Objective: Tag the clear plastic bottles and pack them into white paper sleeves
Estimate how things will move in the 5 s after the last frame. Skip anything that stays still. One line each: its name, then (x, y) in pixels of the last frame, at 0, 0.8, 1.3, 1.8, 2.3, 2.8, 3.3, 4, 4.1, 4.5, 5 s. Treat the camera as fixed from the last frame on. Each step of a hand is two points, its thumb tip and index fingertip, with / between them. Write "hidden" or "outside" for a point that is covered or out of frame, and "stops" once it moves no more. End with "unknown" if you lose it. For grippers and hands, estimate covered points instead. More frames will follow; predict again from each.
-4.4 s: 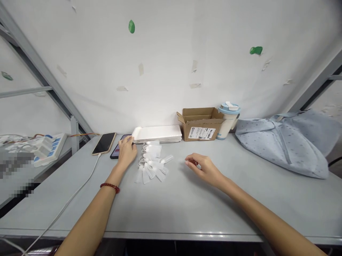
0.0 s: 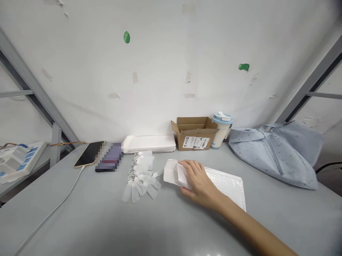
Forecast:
white padded sleeve: (209, 183) (209, 183) (208, 181) (201, 180) (198, 174) (198, 175) (200, 175) (199, 173) (199, 173) (199, 174) (199, 177)
small clear plastic bottle: hidden hidden hidden hidden (145, 161) (144, 158) (166, 166) hidden hidden hidden hidden
small clear plastic bottle: hidden hidden hidden hidden hidden hidden hidden hidden hidden (152, 160) (166, 167)
right hand: (185, 185)/(177, 164) (185, 184)/(178, 165) (185, 182)/(179, 163) (183, 187)/(180, 161) (188, 180)/(181, 161) (188, 180)/(181, 163) (188, 176)/(184, 160) (188, 176)/(185, 160) (188, 177)/(184, 161) (187, 177)/(184, 162) (186, 180)/(181, 166)

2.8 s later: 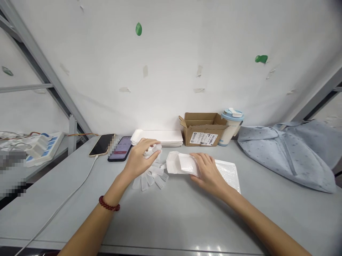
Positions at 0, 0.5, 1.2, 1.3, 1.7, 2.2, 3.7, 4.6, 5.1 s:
white padded sleeve: (205, 169) (208, 169) (206, 167) (206, 167) (206, 169) (207, 171) (209, 171) (211, 174) (206, 176)
small clear plastic bottle: (153, 150) (174, 159) hidden hidden hidden hidden hidden hidden hidden
small clear plastic bottle: hidden hidden hidden hidden (162, 152) (174, 160) hidden hidden hidden
small clear plastic bottle: hidden hidden hidden hidden hidden hidden (153, 152) (182, 173) hidden
left hand: (158, 150)/(161, 144) (176, 161)/(178, 162) (159, 175)/(166, 171) (159, 174)/(165, 171) (159, 153)/(159, 145) (170, 160)/(171, 158) (146, 155)/(148, 150) (183, 174)/(186, 171) (181, 174)/(179, 163)
right hand: (195, 173)/(189, 157) (195, 170)/(192, 154) (195, 170)/(192, 155) (194, 170)/(192, 155) (194, 171)/(191, 156) (193, 173)/(189, 160) (196, 172)/(189, 158) (191, 178)/(185, 163) (188, 179)/(182, 169)

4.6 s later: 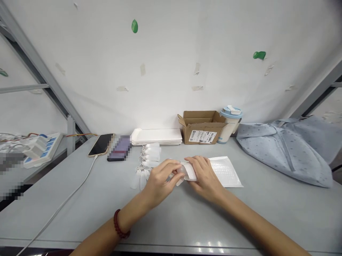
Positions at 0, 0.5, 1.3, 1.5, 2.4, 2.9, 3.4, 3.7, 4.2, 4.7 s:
white padded sleeve: (209, 171) hidden hidden hidden hidden (225, 159) (212, 156) (206, 153) stops
white padded sleeve: (157, 134) (157, 134) (157, 134) (157, 134) (157, 134) (157, 134) (157, 134) (157, 135) (159, 133) (176, 146)
left hand: (181, 172)/(184, 169) (180, 172)/(178, 161) (174, 159)/(177, 160) (173, 157)/(176, 165) (172, 159)/(177, 160) (184, 157)/(183, 158) unknown
right hand: (190, 175)/(184, 161) (187, 177)/(181, 167) (195, 169)/(182, 160) (197, 166)/(183, 158) (196, 167)/(184, 165) (192, 162)/(190, 152) (199, 161)/(188, 159) (194, 161)/(187, 158) (191, 165)/(187, 157) (196, 165)/(189, 151)

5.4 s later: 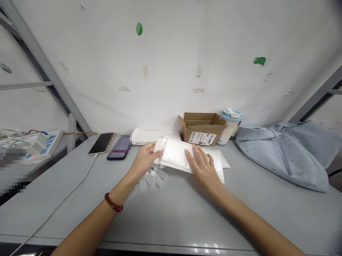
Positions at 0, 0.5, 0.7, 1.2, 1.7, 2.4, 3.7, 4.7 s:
white padded sleeve: (188, 158) (207, 172) (206, 170) (207, 170) stops
small clear plastic bottle: hidden hidden hidden hidden hidden hidden (153, 152) (168, 157)
left hand: (165, 150)/(164, 143) (182, 170)/(182, 171) (171, 158)/(169, 165) (167, 164)/(166, 165) (168, 155)/(168, 151) (157, 156)/(160, 157) (146, 155)/(141, 159) (162, 155)/(160, 159)
right hand: (200, 168)/(186, 151) (188, 179)/(179, 157) (191, 175)/(183, 153) (191, 173)/(183, 155) (191, 172)/(184, 154) (193, 168)/(190, 153) (191, 168)/(188, 156) (191, 169)/(187, 156)

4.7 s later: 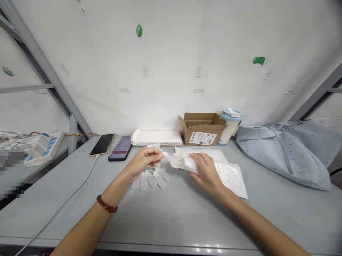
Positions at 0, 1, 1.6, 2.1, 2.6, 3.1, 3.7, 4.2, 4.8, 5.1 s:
small clear plastic bottle: (169, 157) (170, 156) (173, 166) hidden hidden hidden hidden hidden hidden hidden
small clear plastic bottle: hidden hidden hidden hidden (154, 147) (154, 147) (169, 153) (175, 156) (174, 161) (176, 164)
left hand: (163, 155)/(161, 159) (163, 158)/(160, 162) (167, 166)/(163, 171) (177, 176)/(176, 183) (145, 152)/(141, 158) (143, 146)/(142, 149) (158, 148)/(157, 152) (163, 154)/(161, 158) (167, 159)/(165, 163) (169, 165)/(165, 169)
right hand: (192, 169)/(188, 156) (191, 167)/(190, 157) (189, 174)/(185, 163) (188, 177)/(182, 166) (188, 174)/(185, 162) (188, 172)/(186, 161) (190, 169)/(188, 158) (191, 167)/(190, 158) (192, 169)/(190, 163) (190, 172)/(188, 163)

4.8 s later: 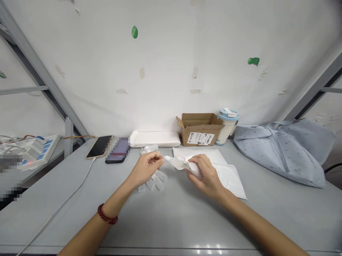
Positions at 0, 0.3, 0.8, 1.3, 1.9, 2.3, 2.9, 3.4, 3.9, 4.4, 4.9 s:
white padded sleeve: (209, 175) (209, 176) (208, 176) (210, 178) (211, 182) (211, 182) (209, 177) (205, 175) (186, 177) (197, 168) (207, 169)
small clear plastic bottle: (172, 161) (174, 165) (174, 167) (176, 168) (176, 172) (177, 173) hidden hidden hidden hidden hidden
left hand: (165, 160)/(163, 164) (168, 166)/(163, 170) (165, 167)/(168, 160) (172, 166)/(170, 165) (170, 169)/(168, 175) (174, 171)/(169, 180) (183, 180)/(186, 193) (179, 176)/(178, 160) (176, 175)/(167, 178) (170, 159)/(175, 166) (177, 172)/(184, 172)
right hand: (190, 170)/(188, 163) (188, 173)/(186, 164) (187, 174)/(185, 165) (187, 174)/(185, 166) (189, 187)/(182, 167) (191, 187)/(180, 170) (193, 187)/(180, 168) (191, 184)/(181, 166) (187, 183)/(177, 166) (194, 170)/(180, 163) (193, 172)/(189, 179)

